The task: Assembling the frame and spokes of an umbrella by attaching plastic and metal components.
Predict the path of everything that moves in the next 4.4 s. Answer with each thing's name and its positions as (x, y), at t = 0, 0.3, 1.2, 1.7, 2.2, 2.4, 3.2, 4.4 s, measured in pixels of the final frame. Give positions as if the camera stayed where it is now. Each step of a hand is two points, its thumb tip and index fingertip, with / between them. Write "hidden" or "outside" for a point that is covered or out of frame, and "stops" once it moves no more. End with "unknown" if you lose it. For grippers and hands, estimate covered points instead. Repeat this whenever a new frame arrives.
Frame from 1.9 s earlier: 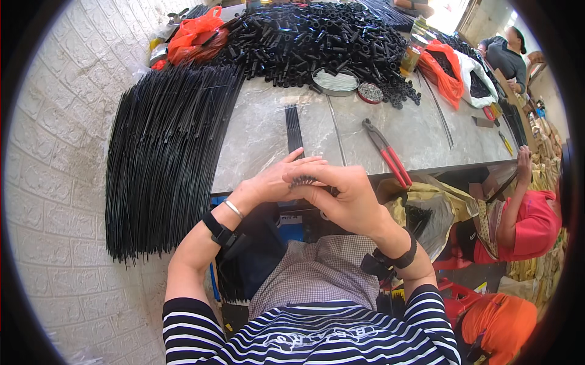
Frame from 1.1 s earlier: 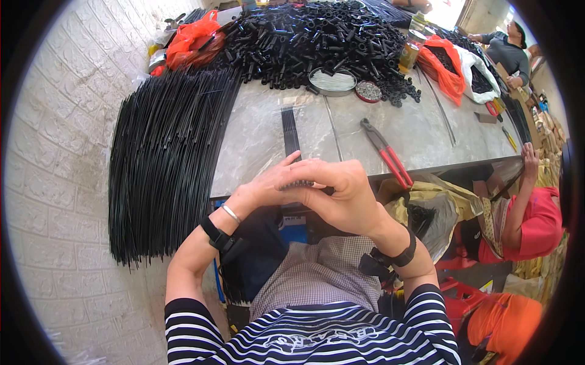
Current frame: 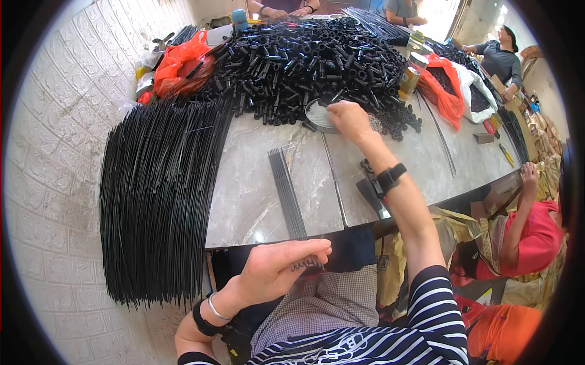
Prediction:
thin silver wire: hidden hidden (336, 243) (330, 246) (331, 247) (332, 248) (331, 251) (324, 253)
left hand: (302, 265)/(323, 252) (304, 262)/(322, 253) (307, 242)/(319, 235) (309, 244)/(319, 234) (306, 245)/(320, 233) (306, 244)/(320, 233) (312, 250)/(325, 235) (307, 250)/(318, 232)
right hand: (331, 114)/(330, 111) (328, 114)/(328, 113) (371, 247)/(355, 244) (366, 246)/(347, 244) unknown

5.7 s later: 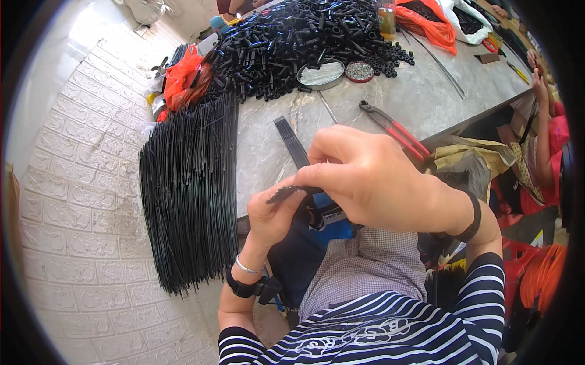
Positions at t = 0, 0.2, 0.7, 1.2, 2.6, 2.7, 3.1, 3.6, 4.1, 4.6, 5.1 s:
bundle of black umbrella ribs: (302, 166) (302, 168) (301, 173) (295, 173) (287, 174) (288, 171) (291, 163) (336, 204) (369, 225) (412, 206) (405, 242)
thin silver wire: hidden hidden (302, 184) (306, 181) hidden hidden (279, 201) (373, 272) (430, 300) (532, 252) (531, 286)
left hand: (299, 195)/(300, 176) (301, 195)/(301, 175) (307, 196)/(306, 172) (310, 192)/(313, 167) (322, 194)/(325, 175) (326, 194)/(329, 172) (336, 195)/(337, 160) (346, 209)/(342, 198) (366, 223)/(362, 209) (319, 198)/(348, 197) (294, 204)/(314, 190)
right hand: (333, 186)/(312, 179) (330, 183)/(310, 177) (325, 182)/(317, 175) (327, 175)/(321, 171) (304, 198)/(284, 193) (304, 198)/(285, 192) (307, 197)/(286, 190) (368, 171)/(354, 139) (335, 214)/(311, 168) (345, 206)/(333, 187) (371, 278)/(369, 264)

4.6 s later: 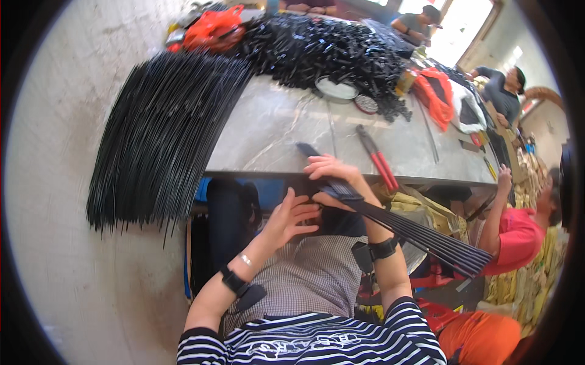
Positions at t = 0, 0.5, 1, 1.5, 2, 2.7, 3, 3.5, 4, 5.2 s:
bundle of black umbrella ribs: (379, 216) (366, 245) (240, 219) (305, 217) (321, 193) (311, 181) (314, 184) (316, 186) (323, 189) (313, 225)
thin silver wire: (479, 269) (480, 293) (430, 248) (373, 204) (327, 172) (315, 172) (323, 171) (327, 176) (319, 168) (321, 186)
left hand: (289, 188)/(310, 200) (269, 180)/(290, 177) (150, 149)/(150, 103) (341, 127)/(326, 117) (336, 177)/(327, 160) (319, 175)/(325, 183) (324, 180)/(331, 190) (324, 183)/(330, 193) (316, 174)/(325, 189) (313, 203)/(311, 197)
right hand: (319, 198)/(316, 177) (337, 265)/(337, 250) (281, 241)/(284, 224) (292, 194)/(297, 196) (306, 221)/(303, 221) (338, 186)/(341, 164) (336, 176)/(337, 179) (343, 179)/(340, 185) (339, 154)/(335, 134) (312, 216)/(315, 225)

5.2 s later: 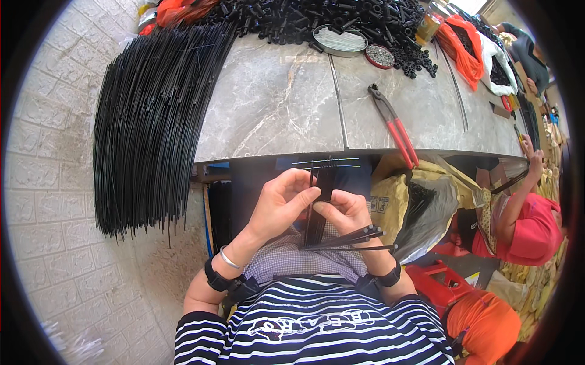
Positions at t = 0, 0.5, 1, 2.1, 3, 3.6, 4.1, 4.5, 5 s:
thin silver wire: (327, 167) (330, 168) (332, 167) (343, 164) (344, 167) (341, 167) (333, 163) stops
black plastic umbrella runner: hidden hidden hidden hidden (300, 128) (307, 140) (302, 144) (299, 147) (301, 149)
left hand: (317, 191)/(316, 182) (320, 193)/(321, 178) (321, 195)/(324, 176) (313, 51)/(314, 41) (296, 128)/(310, 131) (304, 140)/(314, 137) (298, 146)/(307, 144) (298, 149)/(309, 146) (296, 148)/(307, 151)
right hand: (317, 203)/(321, 212) (318, 206)/(320, 211) (319, 207)/(330, 216) (325, 205)/(322, 196) (324, 211)/(320, 201) (322, 211)/(318, 201) (316, 210)/(311, 199) stops

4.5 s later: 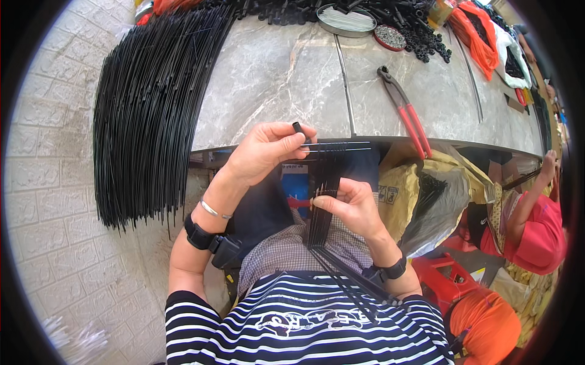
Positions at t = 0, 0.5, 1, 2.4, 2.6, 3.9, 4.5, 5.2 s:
bundle of black umbrella ribs: (322, 210) (321, 212) (319, 216) (316, 227) (317, 230) (317, 248) (318, 255) (328, 210)
thin silver wire: (336, 151) (335, 151) (330, 152) (322, 160) (321, 162) (321, 170) (316, 174) (342, 173)
black plastic umbrella runner: (301, 134) (303, 136) (307, 141) (305, 153) (304, 153) (305, 163) (299, 167) (328, 169)
left hand: (300, 135)/(312, 133) (298, 135)/(310, 138) (303, 141)/(314, 142) (305, 168)/(316, 156) (306, 170)/(315, 157) (300, 179)/(309, 158) (292, 183)/(304, 163) (323, 186)/(334, 168)
right hand: (317, 201)/(314, 191) (316, 202)/(314, 194) (313, 203)/(309, 195) (310, 212)/(305, 204) (309, 213)/(307, 205) (315, 200)/(310, 195) (311, 203)/(305, 198) (332, 201)/(322, 192)

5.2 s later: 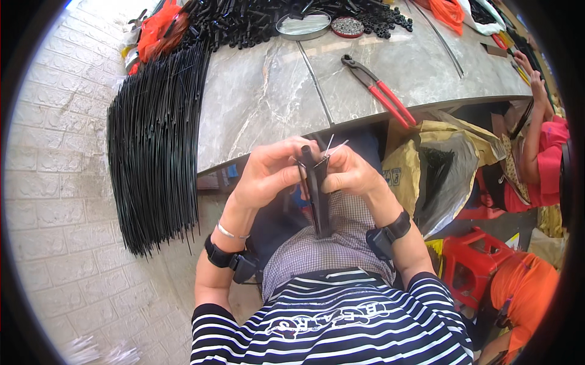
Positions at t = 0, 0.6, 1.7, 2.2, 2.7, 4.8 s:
bundle of black umbrella ribs: (317, 196) (309, 163) (290, 183) (287, 186) (285, 195) (273, 195)
thin silver wire: (322, 159) (324, 131) (298, 145) (297, 151) (301, 163) (281, 172)
black plastic umbrella runner: (308, 159) (318, 122) (288, 141) (282, 148) (283, 165) (266, 163)
left hand: (302, 173)/(313, 157) (296, 135)/(304, 116) (291, 165)/(288, 141) (295, 169)/(287, 151) (293, 188)/(294, 167) (269, 185)/(271, 144)
right hand: (320, 187)/(310, 182) (321, 156)/(316, 147) (299, 173)/(298, 167) (296, 178)/(297, 170) (298, 187)/(298, 182) (294, 186)/(292, 175)

